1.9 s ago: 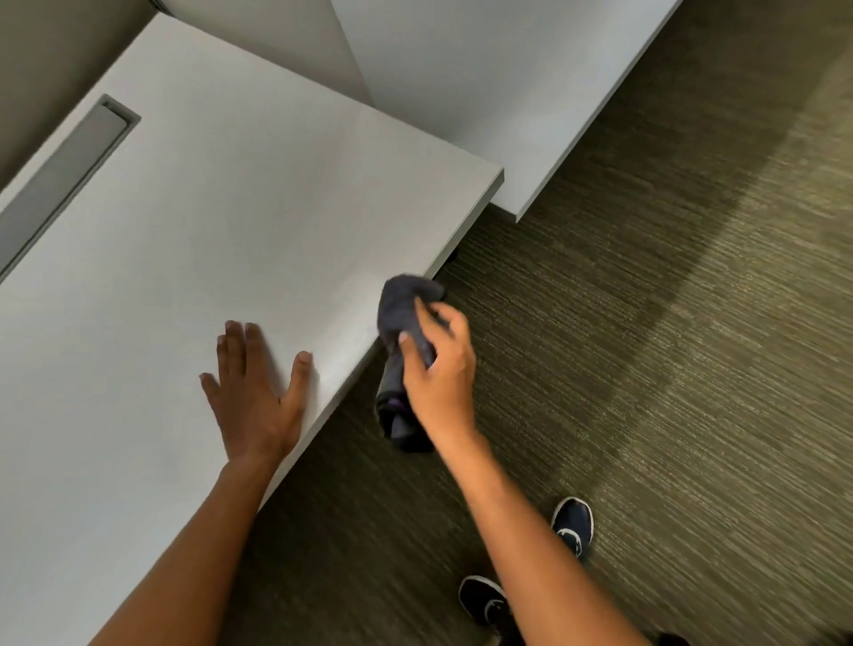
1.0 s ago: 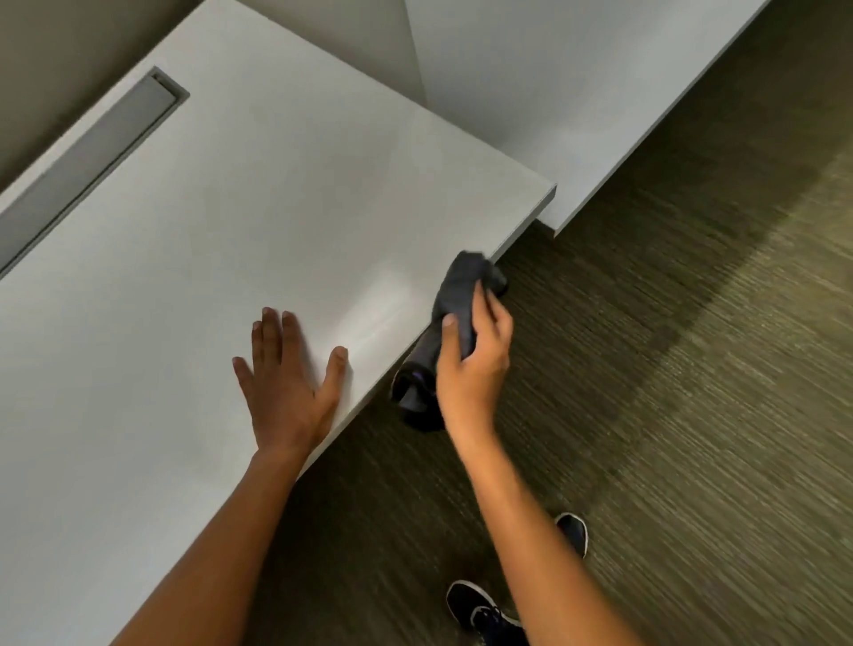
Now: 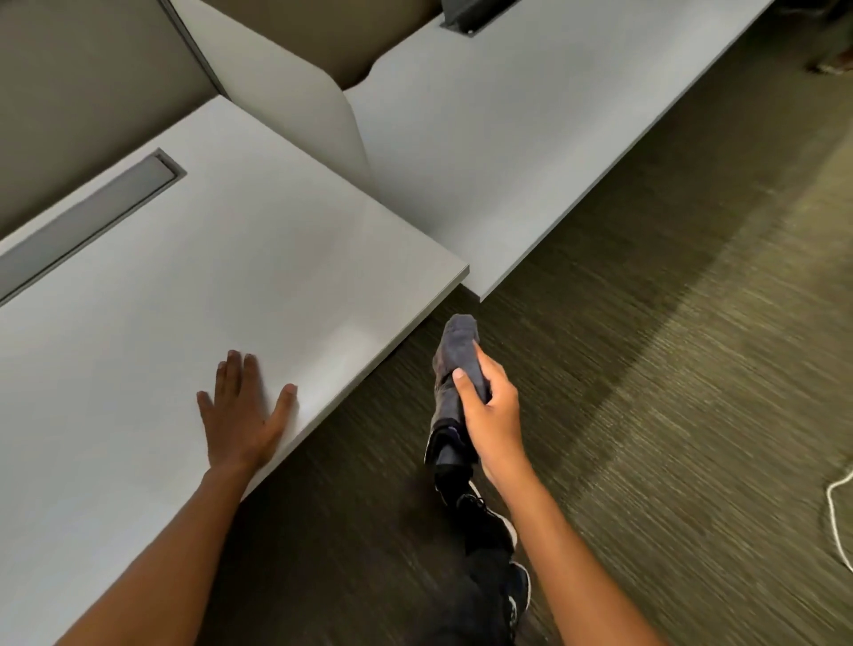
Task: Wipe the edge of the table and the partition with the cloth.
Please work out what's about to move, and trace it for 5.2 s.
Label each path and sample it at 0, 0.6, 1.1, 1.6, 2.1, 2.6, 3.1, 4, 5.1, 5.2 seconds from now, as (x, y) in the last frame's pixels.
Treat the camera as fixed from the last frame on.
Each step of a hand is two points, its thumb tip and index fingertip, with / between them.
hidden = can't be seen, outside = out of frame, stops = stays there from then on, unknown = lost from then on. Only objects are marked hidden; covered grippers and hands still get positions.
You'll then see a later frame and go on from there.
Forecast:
dark gray folded cloth: (453, 400) (464, 282) (504, 248) (514, 258) (481, 260) (409, 215) (477, 257) (448, 237) (431, 233) (443, 240)
left hand: (289, 386)/(247, 358) (355, 297)/(316, 280) (395, 275)/(349, 260) (409, 263)/(355, 251) (408, 270)/(351, 255) stops
right hand: (458, 370)/(465, 343) (459, 250)/(466, 230) (489, 222)/(485, 206) (496, 243)/(477, 229) (463, 249)/(443, 235) (394, 199)/(375, 187) (459, 246)/(436, 234) (429, 222)/(408, 209) (415, 212)/(398, 207) (426, 220)/(407, 214)

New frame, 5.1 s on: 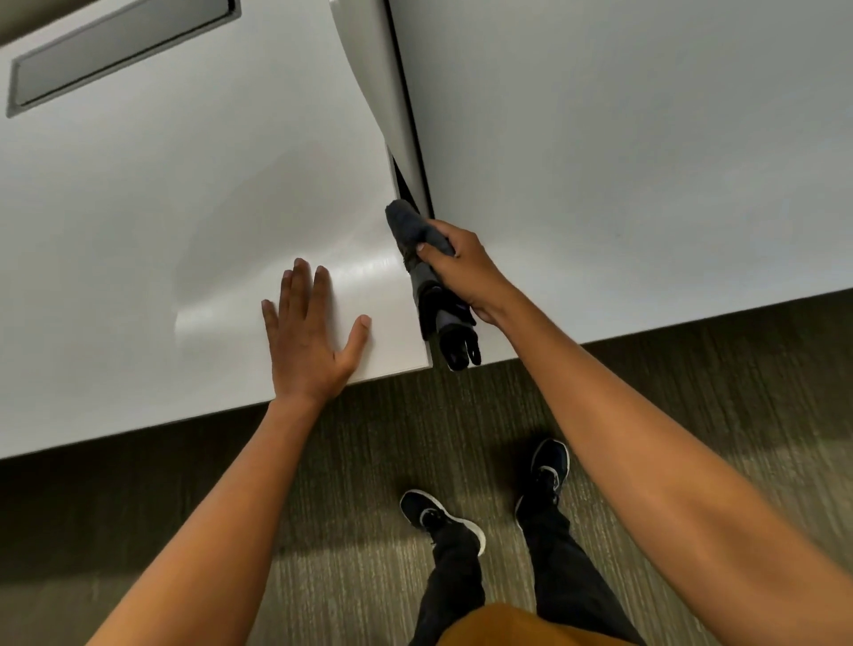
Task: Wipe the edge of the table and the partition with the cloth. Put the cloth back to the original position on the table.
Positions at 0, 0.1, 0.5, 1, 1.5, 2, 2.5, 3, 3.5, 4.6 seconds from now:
dark gray folded cloth: (431, 284) (434, 305) (457, 409) (464, 397) (465, 225) (425, 269) (435, 396) (392, 394) (286, 412) (218, 234)
left hand: (362, 320)/(317, 268) (362, 321)/(317, 269) (362, 320)/(318, 271) (362, 319)/(319, 270) (363, 321)/(318, 270) (362, 319)/(318, 270) (364, 320)/(322, 271) (288, 358)/(261, 311) (160, 374)/(130, 333) (123, 259)/(74, 206)
right hand: (422, 249)/(411, 225) (424, 271)/(413, 243) (441, 372)/(428, 336) (446, 360)/(427, 331) (468, 193)/(458, 176) (409, 235)/(411, 216) (427, 357)/(414, 345) (407, 381)/(446, 362) (294, 404)/(337, 402) (165, 187)/(186, 139)

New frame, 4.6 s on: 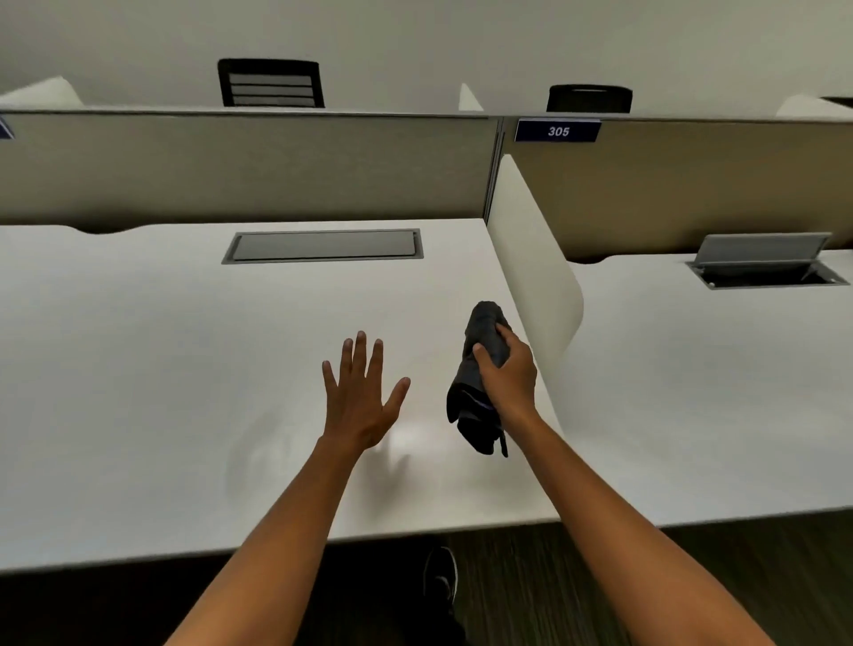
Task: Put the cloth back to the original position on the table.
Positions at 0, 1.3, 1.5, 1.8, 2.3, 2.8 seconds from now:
dark gray folded cloth: (477, 377) (458, 238) stops
left hand: (402, 378)/(374, 338) (422, 300)/(397, 278) (422, 300)/(397, 278) (421, 299)/(396, 277) (422, 299)/(396, 278) (427, 328)/(402, 300)
right hand: (478, 344)/(490, 323) (446, 228)/(457, 211) (444, 234)/(453, 221) (437, 236)/(453, 223) (438, 259)/(452, 243) (445, 311)/(459, 293)

